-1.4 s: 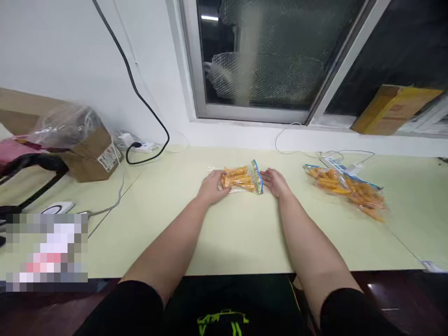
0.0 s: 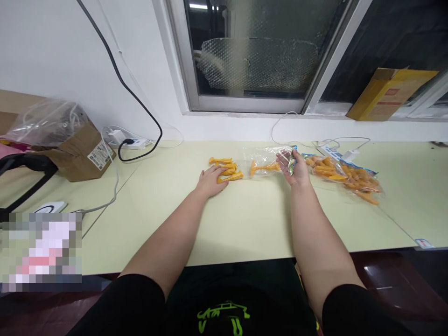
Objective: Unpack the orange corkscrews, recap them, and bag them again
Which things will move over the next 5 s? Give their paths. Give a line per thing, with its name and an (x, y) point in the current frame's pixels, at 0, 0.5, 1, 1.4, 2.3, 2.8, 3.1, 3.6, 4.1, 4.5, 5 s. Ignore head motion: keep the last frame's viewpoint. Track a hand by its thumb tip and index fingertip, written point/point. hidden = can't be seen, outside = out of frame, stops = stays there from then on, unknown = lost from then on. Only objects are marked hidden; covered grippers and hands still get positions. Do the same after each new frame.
clear plastic bag with colorful header: (270, 161) (265, 163) (256, 165) (255, 167) (284, 152) (283, 151) (283, 154) (242, 145) (237, 153) (239, 156) (238, 165)
bunch of orange corkscrews: (230, 170) (230, 170) (228, 171) (229, 174) (222, 176) stops
left hand: (228, 182)/(227, 170) (232, 184)/(230, 168) (231, 178)/(233, 162) (233, 174)/(233, 171) (206, 166)/(207, 176) (209, 171)/(207, 180) (208, 168)/(206, 173) (236, 169)/(232, 160) (226, 168)/(225, 162) (222, 166)/(220, 163) (230, 173)/(231, 169)
right hand: (292, 149)/(291, 153) (287, 150)/(283, 155) (272, 153)/(269, 157) (274, 157)/(272, 156) (290, 162)/(291, 163) (294, 157)/(293, 161) (293, 155)/(293, 161) (252, 165)/(253, 160) (254, 162)/(252, 166) (254, 163)/(254, 168) (249, 169)/(252, 175)

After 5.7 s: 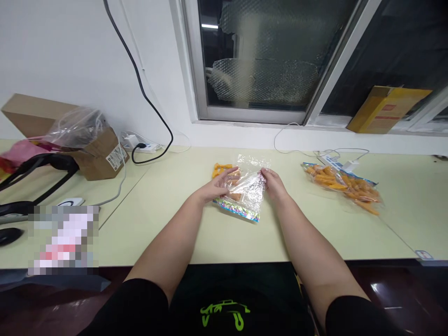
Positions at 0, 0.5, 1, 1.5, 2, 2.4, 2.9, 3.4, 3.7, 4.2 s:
clear plastic bag with colorful header: (245, 189) (238, 181) (241, 207) (239, 191) (243, 185) (246, 181) (238, 167) (258, 164) (258, 161) (242, 156)
left hand: (230, 192)/(238, 169) (223, 176)/(219, 168) (225, 184)/(225, 179) (218, 172)/(213, 165) (222, 176)/(219, 167) (225, 181)/(225, 168) (223, 179)/(217, 164) (216, 176)/(214, 167) (223, 183)/(223, 174) (220, 177)/(220, 174)
right hand: (260, 167)/(260, 173) (267, 171)/(273, 168) (259, 180)/(258, 177) (264, 173)/(262, 169) (261, 170)/(265, 173) (265, 167)/(271, 163) (258, 178)/(259, 174) (268, 176)/(272, 172) (269, 172)/(270, 169) (255, 167)/(254, 165)

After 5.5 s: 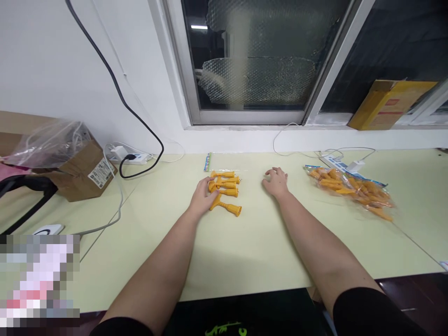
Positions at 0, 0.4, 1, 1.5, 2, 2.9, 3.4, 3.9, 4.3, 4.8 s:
clear plastic bag with colorful header: (331, 180) (327, 177) (270, 174) (264, 174) (250, 192) (238, 191) (231, 188) (211, 181) (198, 176) (201, 177)
bunch of orange corkscrews: (332, 181) (327, 177) (271, 175) (262, 174) (250, 193) (240, 193) (241, 196) (243, 208) (246, 213) (246, 213)
left hand: (217, 190)/(215, 179) (216, 189)/(213, 182) (215, 189)/(212, 182) (218, 188)/(216, 177) (232, 187)/(235, 188) (221, 180)/(214, 185) (210, 173)/(205, 179) (186, 171)/(187, 171) (174, 173)/(174, 172) (178, 174)/(179, 161)
right hand: (265, 180)/(265, 174) (317, 180)/(328, 172) (281, 183)/(278, 177) (276, 177)/(278, 171) (261, 187)/(258, 187) (260, 192)/(261, 190) (261, 194)/(261, 192) (262, 195)/(261, 193) (261, 194)/(261, 192) (257, 192)/(252, 192)

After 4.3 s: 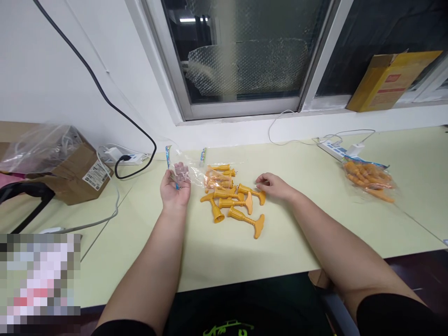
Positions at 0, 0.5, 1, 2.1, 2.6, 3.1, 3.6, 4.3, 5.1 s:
clear plastic bag with colorful header: (192, 172) (194, 173) (234, 172) (236, 161) (234, 180) (220, 162) (240, 151) (243, 156) (225, 154)
left hand: (166, 170)/(167, 169) (170, 171)/(170, 158) (203, 170)/(196, 169) (220, 182)/(210, 163) (213, 180)/(203, 165) (203, 169)/(203, 172) (219, 176)/(214, 163) (227, 184)/(210, 168) (208, 158)/(205, 154)
right hand: (257, 186)/(257, 183) (251, 183)/(247, 183) (257, 176)/(251, 173) (266, 167)/(270, 166) (272, 170)/(269, 164) (275, 166)/(273, 153) (249, 187)/(243, 180) (255, 174)/(257, 175) (250, 156)/(248, 156)

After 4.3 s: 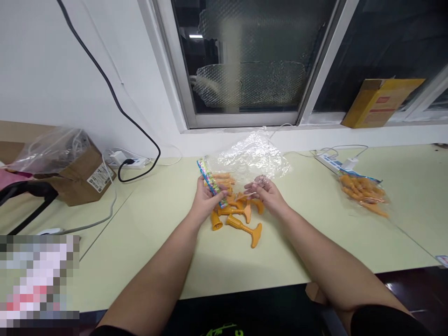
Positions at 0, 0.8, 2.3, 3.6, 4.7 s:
clear plastic bag with colorful header: (244, 165) (226, 162) (224, 163) stops
clear plastic bag with colorful header: (364, 192) (364, 192) (364, 192) (367, 194) (281, 183)
bunch of orange corkscrews: (364, 192) (364, 192) (364, 192) (370, 197) (280, 182)
left hand: (227, 192)/(212, 176) (210, 166)/(207, 162) (206, 171)/(207, 168) (186, 185)/(180, 177) (192, 189)/(195, 188)
right hand: (254, 183)/(257, 184) (251, 165)/(248, 165) (227, 182)/(221, 179) (334, 179)/(356, 170) (290, 184)/(286, 185)

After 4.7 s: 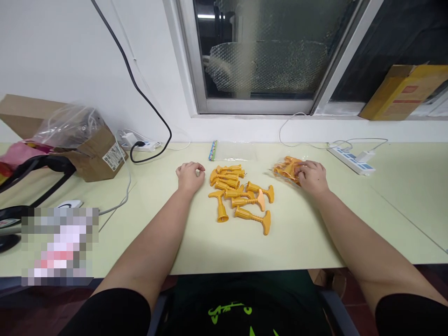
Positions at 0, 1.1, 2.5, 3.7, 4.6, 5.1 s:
clear plastic bag with colorful header: (290, 172) (282, 171) (266, 146) (251, 168) (251, 169) (248, 184)
bunch of orange corkscrews: (289, 171) (281, 175) (278, 188) stops
left hand: (201, 172)/(204, 172) (202, 173)/(205, 172) (211, 162)/(208, 158) (226, 172)/(210, 156) (225, 190)/(223, 160) (220, 174)/(222, 172)
right hand: (300, 173)/(295, 174) (285, 165)/(290, 165) (308, 137)/(317, 137) (280, 165)/(283, 164) (277, 177)/(273, 168) (276, 182)/(271, 174)

